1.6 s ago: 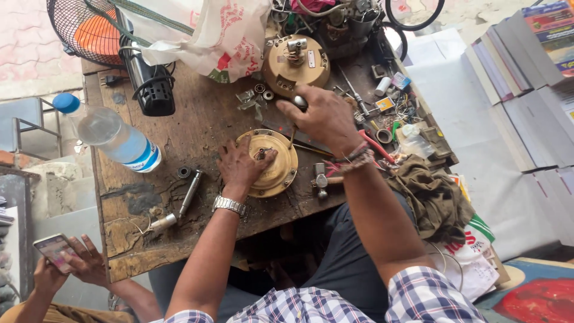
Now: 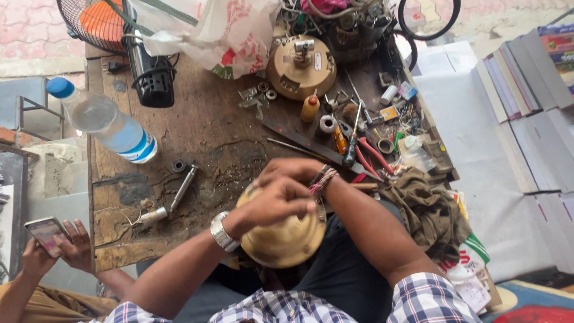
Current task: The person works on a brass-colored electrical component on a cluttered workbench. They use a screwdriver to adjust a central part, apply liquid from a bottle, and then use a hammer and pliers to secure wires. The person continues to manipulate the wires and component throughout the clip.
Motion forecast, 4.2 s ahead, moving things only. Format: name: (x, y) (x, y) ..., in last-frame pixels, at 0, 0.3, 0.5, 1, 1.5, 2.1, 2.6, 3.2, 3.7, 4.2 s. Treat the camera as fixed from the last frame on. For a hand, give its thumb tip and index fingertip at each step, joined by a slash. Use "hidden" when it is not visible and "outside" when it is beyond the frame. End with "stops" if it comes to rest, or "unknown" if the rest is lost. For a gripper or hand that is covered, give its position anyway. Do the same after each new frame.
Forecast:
brass-colored round fan motor housing: (281, 229) (247, 167) (251, 170) (257, 167) (261, 168) (260, 167) (259, 160) stops
small yellow oil bottle with red cap: (310, 108) (310, 108) (310, 108) (310, 108) (309, 108) (310, 121) (290, 150) stops
left hand: (311, 202)/(309, 208) (259, 123)/(261, 146) (261, 128)/(262, 150) (272, 132)/(270, 152) (259, 137)/(265, 140) (246, 190)/(243, 193) (243, 177)/(241, 184) stops
right hand: (257, 174)/(259, 181) (252, 265)/(263, 272) (292, 209)/(297, 206) (334, 119)/(343, 114) (303, 119)/(318, 101) (309, 135)/(316, 113) (291, 162)/(292, 139) stops

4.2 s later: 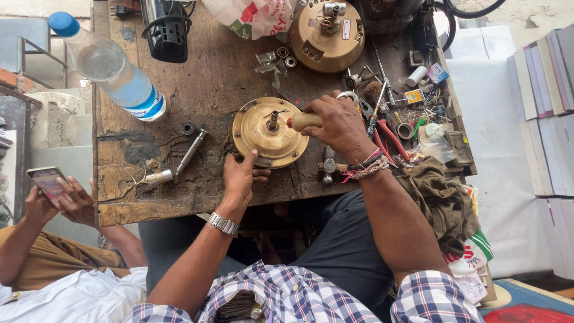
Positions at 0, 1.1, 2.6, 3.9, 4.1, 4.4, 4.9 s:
small yellow oil bottle with red cap: (306, 121) (299, 122) (295, 127) (327, 88) stops
ball-peen hammer with wooden handle: (342, 167) (342, 167) (342, 167) (342, 167) (342, 167) (342, 167) (334, 139)
left hand: (254, 149)/(247, 152) (237, 127)/(228, 115) (279, 150)/(247, 113) (277, 157)/(254, 109) (279, 154)/(252, 110) (285, 151)/(250, 109) (288, 147)/(248, 106)
right hand: (304, 134)/(307, 112) (296, 133)/(301, 112) (294, 140)/(297, 117) (329, 83)/(340, 61) (330, 77)/(337, 63) (339, 143)/(342, 133) (331, 149)/(335, 139)

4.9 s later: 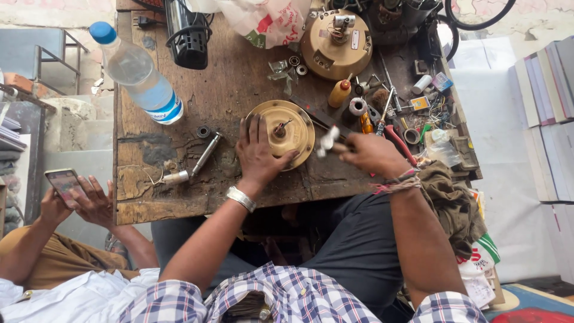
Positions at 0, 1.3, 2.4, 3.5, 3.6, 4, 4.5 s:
brass-colored round fan motor housing: (279, 135) (277, 135) (277, 134) (276, 135) (275, 134) (274, 136) (284, 188)
ball-peen hammer with wooden handle: (343, 145) (309, 132) (302, 135) (340, 160) (341, 158) (362, 164) (362, 164)
left hand: (298, 152)/(261, 112) (291, 163)/(258, 115) (299, 158)/(256, 114) (290, 159)/(259, 106) (290, 156)/(261, 109) (290, 99)/(295, 106) (317, 170)/(313, 182)
right hand: (340, 154)/(344, 145) (310, 145)/(319, 156) (303, 148)/(313, 154) (353, 170)/(351, 155) (354, 172)/(354, 156) (298, 138)/(311, 137) (279, 140)/(279, 147)

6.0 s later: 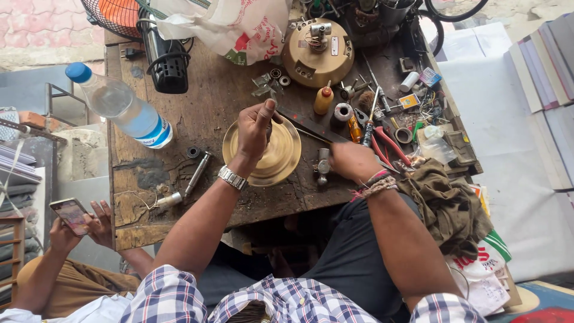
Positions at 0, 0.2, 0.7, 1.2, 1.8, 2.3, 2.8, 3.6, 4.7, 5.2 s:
brass-colored round fan motor housing: (262, 149) (264, 149) (270, 151) (270, 149) stops
small yellow oil bottle with red cap: (323, 100) (323, 100) (323, 100) (323, 100) (323, 100) (327, 99) (334, 88) (328, 101) stops
left hand: (268, 103)/(277, 124) (271, 106)/(280, 126) (281, 115)/(289, 132) (260, 134)/(252, 123) (276, 186)/(253, 145) (272, 183)/(250, 146) (274, 192)/(260, 147) (269, 151)/(258, 130) (257, 132)/(261, 134) (262, 140)/(263, 138)
right hand: (324, 163)/(332, 156) (328, 167)/(339, 163) (324, 164)/(340, 168) (332, 144)/(342, 139) (326, 112)/(343, 91) (320, 103)/(335, 86) (324, 93)/(341, 72) (296, 133)/(298, 111) (290, 145)/(293, 140) (269, 137)/(269, 128)

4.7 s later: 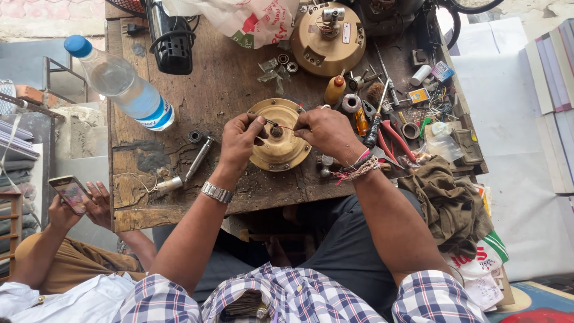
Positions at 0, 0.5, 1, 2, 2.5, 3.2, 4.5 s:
black-handled screwdriver: (378, 118) (378, 118) (378, 118) (378, 118) (377, 121) (407, 121) (407, 121)
olive-brown cloth rag: (448, 205) (448, 205) (448, 205) (448, 205) (448, 205) (448, 205) (471, 205)
left hand: (261, 119)/(265, 122) (266, 128)/(267, 126) (263, 129)/(264, 129) (238, 144)/(239, 153) (265, 153)/(263, 152) (262, 161)/(259, 156) (257, 173)/(256, 168)
right hand: (295, 134)/(298, 129) (273, 124)/(274, 116) (274, 120)/(275, 120) (407, 75)/(409, 75) (366, 123)/(389, 106) (419, 121)/(421, 108) (425, 187)/(442, 170)

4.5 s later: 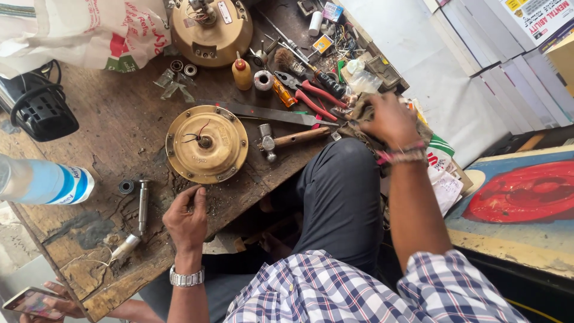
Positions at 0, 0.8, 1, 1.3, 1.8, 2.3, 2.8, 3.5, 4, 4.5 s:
olive-brown cloth rag: (387, 130) (428, 152) (448, 162) (439, 172) stops
flat metal file: (269, 114) (269, 114) (269, 114) (269, 114) (269, 114) (263, 108) (256, 113) (263, 112) (257, 124) (257, 124)
small green-handled screwdriver: hidden hidden hidden hidden hidden hidden hidden hidden (268, 108) (231, 102)
left hand: (202, 189)/(199, 185) (203, 189)/(200, 186) (202, 189)/(199, 185) (205, 189)/(202, 185) (212, 185)/(209, 181) (217, 184)/(213, 180) (213, 186)/(210, 183) (215, 178)/(213, 174) (207, 133)/(199, 128) (214, 126)/(197, 132)
right hand: (360, 125)/(367, 103) (383, 144)/(382, 132) (353, 137)/(354, 126) (371, 160)/(370, 148) (322, 104)/(327, 90) (289, 113)/(291, 102) (284, 125)/(288, 111) (294, 111)/(295, 97) (273, 103)/(262, 98) (228, 112)/(228, 100)

